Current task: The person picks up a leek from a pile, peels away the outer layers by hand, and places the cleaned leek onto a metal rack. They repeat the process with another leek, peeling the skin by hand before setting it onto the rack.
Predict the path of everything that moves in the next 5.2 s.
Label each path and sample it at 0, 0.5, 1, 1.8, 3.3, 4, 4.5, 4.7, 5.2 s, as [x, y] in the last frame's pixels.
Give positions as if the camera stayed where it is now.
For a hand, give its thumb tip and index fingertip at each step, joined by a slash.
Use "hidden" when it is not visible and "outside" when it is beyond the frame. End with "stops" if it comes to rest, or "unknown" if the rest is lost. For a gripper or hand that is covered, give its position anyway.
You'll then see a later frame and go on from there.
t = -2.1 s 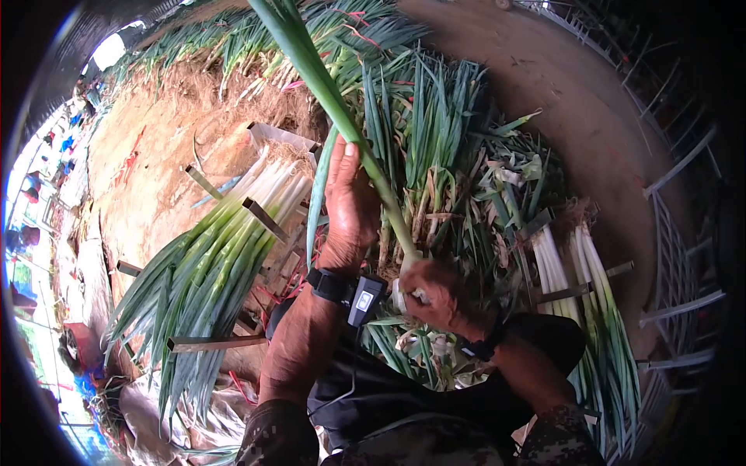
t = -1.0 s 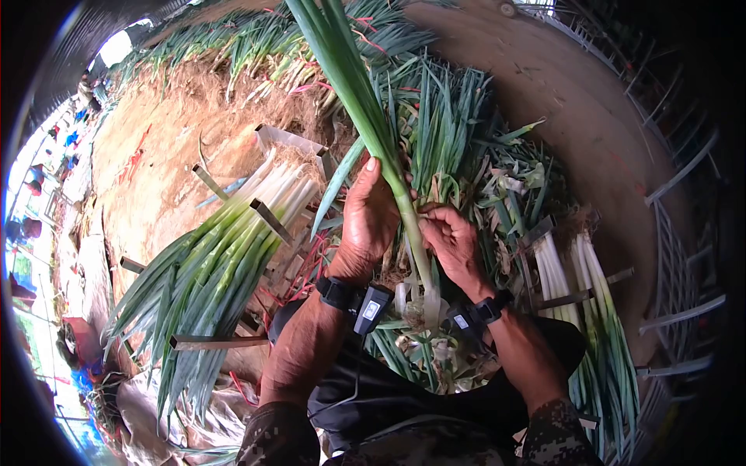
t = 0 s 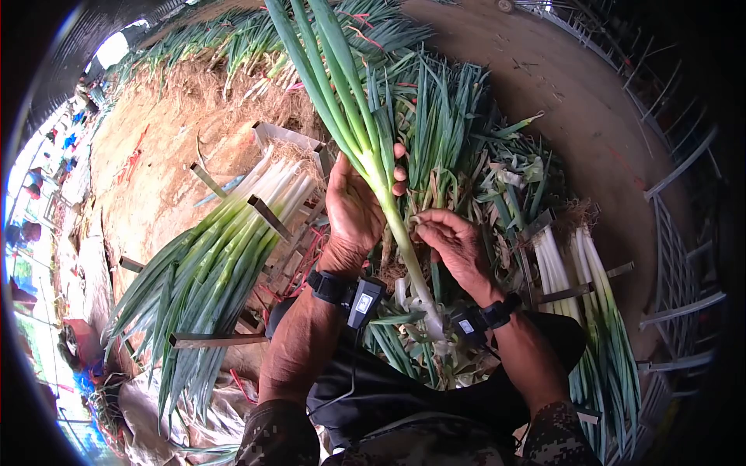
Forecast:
long leek with curved white stem: [381, 190] [397, 195] [372, 189] [360, 179] [320, 179] [319, 174] [296, 174] [277, 173] [284, 178]
left hand: [338, 151]/[380, 138] [393, 164]/[387, 155] [367, 158]/[366, 160] [356, 151]/[353, 149] [303, 147]/[304, 149] [290, 144]/[299, 146] [267, 160]/[292, 152] [243, 154]/[270, 138] [252, 161]/[275, 147]
right hand: [420, 232]/[419, 215] [411, 237]/[421, 216] [421, 250]/[427, 244] [413, 245]/[414, 234] [444, 285]/[444, 275] [435, 250]/[428, 245] [431, 294]/[428, 294] [438, 324]/[438, 316] [417, 288]/[418, 284]

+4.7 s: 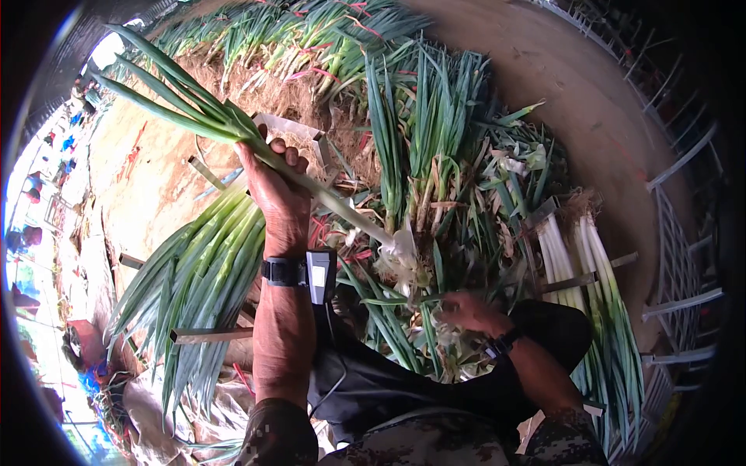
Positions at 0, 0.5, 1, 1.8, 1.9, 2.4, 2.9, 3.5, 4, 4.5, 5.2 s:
long leek with curved white stem: [275, 161] [282, 166] [262, 162] [295, 166] [290, 166] [271, 169] [287, 169] [295, 171] [279, 174] [288, 175] [279, 182]
left hand: [239, 143]/[267, 126] [248, 150]/[272, 135] [229, 151]/[253, 136] [264, 143]/[301, 127] [258, 146]/[296, 128] [239, 142]/[280, 125] [262, 149]/[285, 141] [264, 147]/[296, 135] [240, 148]/[272, 129] [251, 151]/[279, 133] [244, 159]/[267, 153]
right hand: [442, 313]/[442, 306] [421, 277]/[421, 273] [427, 277]/[428, 261] [406, 240]/[393, 241] [431, 225]/[415, 228] [455, 299]/[462, 297] [390, 271]/[392, 262] [417, 257]/[414, 257] [443, 272]/[439, 259] [410, 282]/[414, 274] [435, 312]/[438, 305]

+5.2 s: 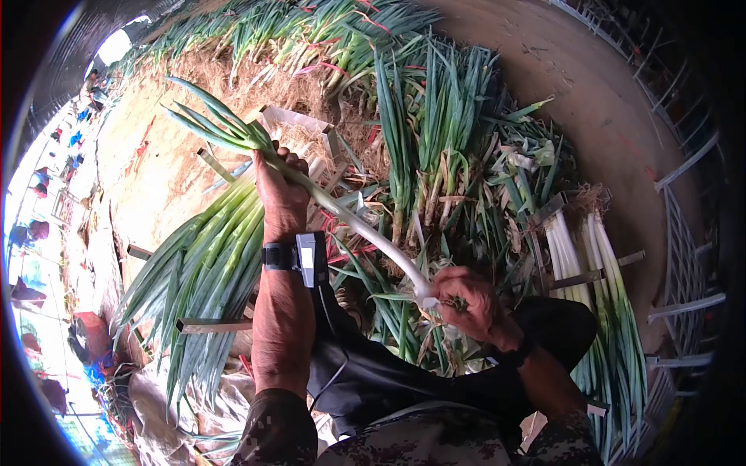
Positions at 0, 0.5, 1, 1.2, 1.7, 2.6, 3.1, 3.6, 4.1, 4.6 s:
long leek with curved white stem: [288, 171] [287, 170] [290, 172] [290, 171] [294, 172] [312, 147] [368, 176] [330, 140] [367, 159] [81, 121]
left hand: [253, 150]/[276, 144] [252, 150]/[280, 132] [255, 155]/[281, 142] [255, 154]/[283, 140] [260, 153]/[287, 140] [297, 132]/[338, 127] [379, 174]/[380, 144] [345, 122]/[353, 119] [383, 157]/[393, 160] [102, 104]/[101, 86]
right hand: [441, 303]/[444, 296] [462, 282]/[467, 259] [446, 278]/[448, 269] [449, 279]/[449, 272] [447, 280]/[448, 273] [404, 307]/[399, 273] [436, 309]/[410, 303] [437, 249]/[446, 204] [404, 275]/[414, 231] [424, 264]/[436, 229]

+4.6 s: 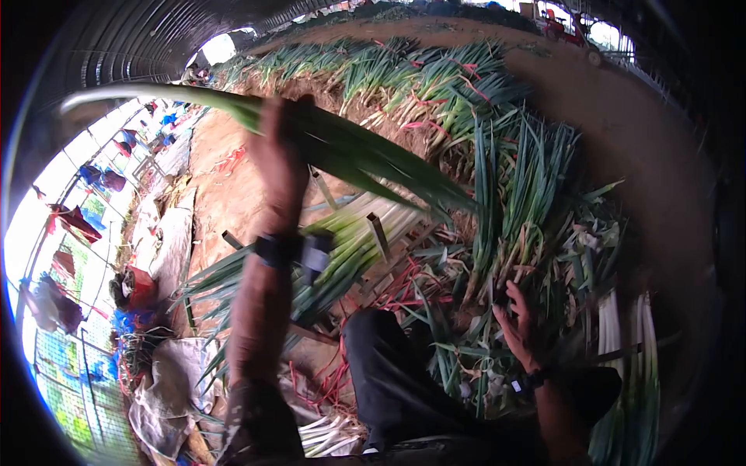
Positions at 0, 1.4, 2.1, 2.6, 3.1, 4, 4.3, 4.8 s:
long leek with curved white stem: [262, 114] [330, 233] hidden hidden hidden hidden hidden hidden
thick leafy leek: [486, 210] [486, 210] [486, 210] [486, 210] [490, 222] [550, 248] [563, 247] [577, 251]
left hand: [290, 112]/[285, 95] [323, 258]/[322, 247] [352, 189]/[353, 181] [477, 283]/[478, 281] [480, 288]/[475, 289] [542, 316]/[540, 302] [562, 275]/[561, 274] [547, 279]/[539, 272]
right hand: [496, 311]/[510, 285] [467, 329]/[469, 325] [538, 266]/[532, 261] [578, 268]/[572, 260] [586, 275]/[577, 269] [567, 254]/[559, 257] [583, 253]/[576, 245] [572, 273]/[573, 251]

